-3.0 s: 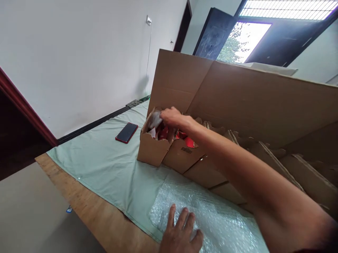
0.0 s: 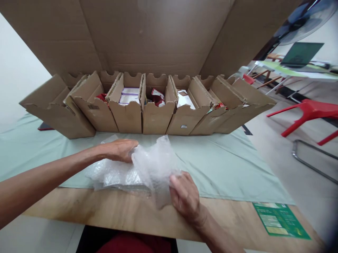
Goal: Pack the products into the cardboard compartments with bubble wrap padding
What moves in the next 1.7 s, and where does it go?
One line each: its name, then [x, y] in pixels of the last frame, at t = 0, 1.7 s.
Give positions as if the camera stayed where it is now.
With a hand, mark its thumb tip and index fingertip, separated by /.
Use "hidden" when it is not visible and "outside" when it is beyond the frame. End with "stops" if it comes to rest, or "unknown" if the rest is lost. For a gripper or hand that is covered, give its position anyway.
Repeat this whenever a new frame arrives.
small bubble wrap piece: [157, 169] [161, 181]
stack of bubble wrap sheets: [116, 172] [110, 183]
left hand: [132, 159]/[135, 154] [131, 170]/[140, 157]
right hand: [173, 184]/[169, 177] [174, 164]/[173, 162]

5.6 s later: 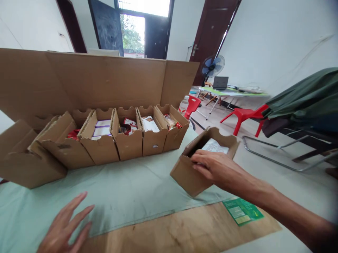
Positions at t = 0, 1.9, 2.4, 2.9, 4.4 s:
cardboard bin holding meal box: [203, 163] hidden hidden [166, 162] [158, 168]
white Super Meal box: [214, 148] hidden hidden [164, 161] [157, 168]
cardboard bin holding red and white packets: [26, 156] [26, 156] [26, 145] [32, 144] [31, 145]

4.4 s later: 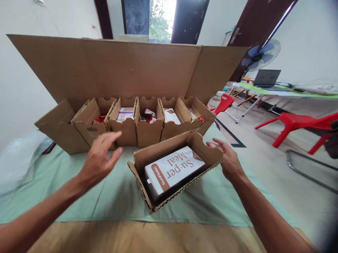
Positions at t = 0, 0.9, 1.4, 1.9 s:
cardboard bin holding meal box: [175, 169] [146, 179] [145, 180] [153, 178]
white Super Meal box: [174, 169] [137, 180] [137, 178] [143, 180]
left hand: [121, 148]/[123, 134] [107, 213]/[90, 169] [103, 217]/[92, 163] [99, 224]/[90, 180]
right hand: [208, 142]/[208, 137] [160, 168]/[157, 158] [149, 188]/[121, 166] [197, 175]/[192, 155]

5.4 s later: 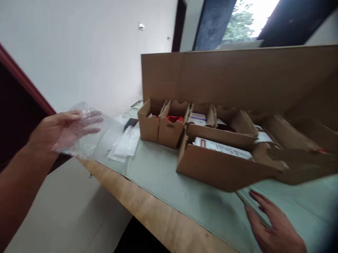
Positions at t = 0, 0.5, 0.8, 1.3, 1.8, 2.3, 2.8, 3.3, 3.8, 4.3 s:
long bubble wrap sheet: [89, 134] [184, 216] outside [217, 241] [201, 236] [208, 224] [209, 229] [162, 218] [155, 190] [151, 174]
left hand: [83, 118]/[86, 120] [179, 223]/[178, 218] [157, 202]/[160, 199] [155, 216]/[151, 197] [135, 228]/[144, 195] [157, 193]/[154, 185] [156, 190]/[150, 192] [155, 152]/[158, 146] [141, 201]/[153, 188] [142, 195]/[147, 183]

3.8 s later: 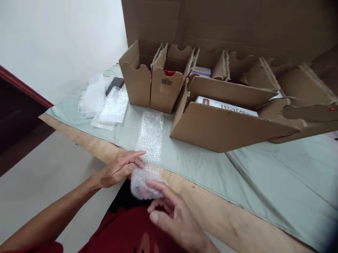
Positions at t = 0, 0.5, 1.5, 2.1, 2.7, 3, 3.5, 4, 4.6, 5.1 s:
long bubble wrap sheet: [148, 156] [144, 140] [146, 143] [149, 143] [149, 158] [151, 167] [222, 56] [198, 92] [197, 104] [202, 102]
left hand: [133, 168]/[146, 154] [135, 161]/[140, 150] [135, 156]/[137, 148] [136, 143]/[137, 140] [146, 164]/[146, 153] [143, 165]/[147, 156] [205, 41]/[189, 45] [200, 81]/[197, 78] [200, 101]/[196, 104] [183, 114]/[170, 100]
right hand: [150, 212]/[146, 183] [149, 159]/[151, 141] [150, 166]/[145, 161] [154, 157]/[149, 151] [154, 167]/[159, 144] [158, 166]/[155, 163] [188, 159]/[182, 156] [189, 163]/[182, 158] [186, 164]/[180, 162] [251, 172]/[241, 166]

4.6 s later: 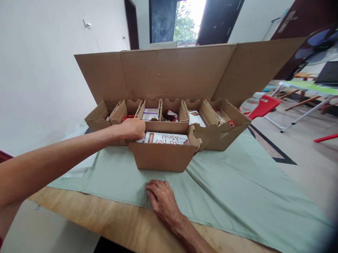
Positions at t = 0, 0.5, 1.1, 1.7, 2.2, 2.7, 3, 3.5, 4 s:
cardboard bin holding meal box: [164, 148] [164, 148] [143, 165] [165, 176] [180, 186] [293, 187] [292, 190] [286, 165] [263, 137]
white Super Meal box: [166, 139] [166, 139] [150, 156] [171, 175] [189, 183] [295, 172] [292, 175] [287, 153] [260, 125]
long bubble wrap sheet: [140, 138] [141, 137] [118, 157] [135, 176] [152, 186] hidden hidden hidden hidden
left hand: [142, 135]/[141, 138] [125, 149]/[122, 139] [125, 182]/[120, 161] [135, 216]/[127, 184] [160, 229]/[147, 193] outside/[268, 215] [220, 224]/[223, 192] [214, 216]/[217, 199] [215, 217]/[218, 200]
right hand: [150, 191]/[145, 191] [182, 183]/[179, 179] [163, 179]/[168, 161] [184, 195]/[190, 174] [230, 199]/[219, 178] unknown

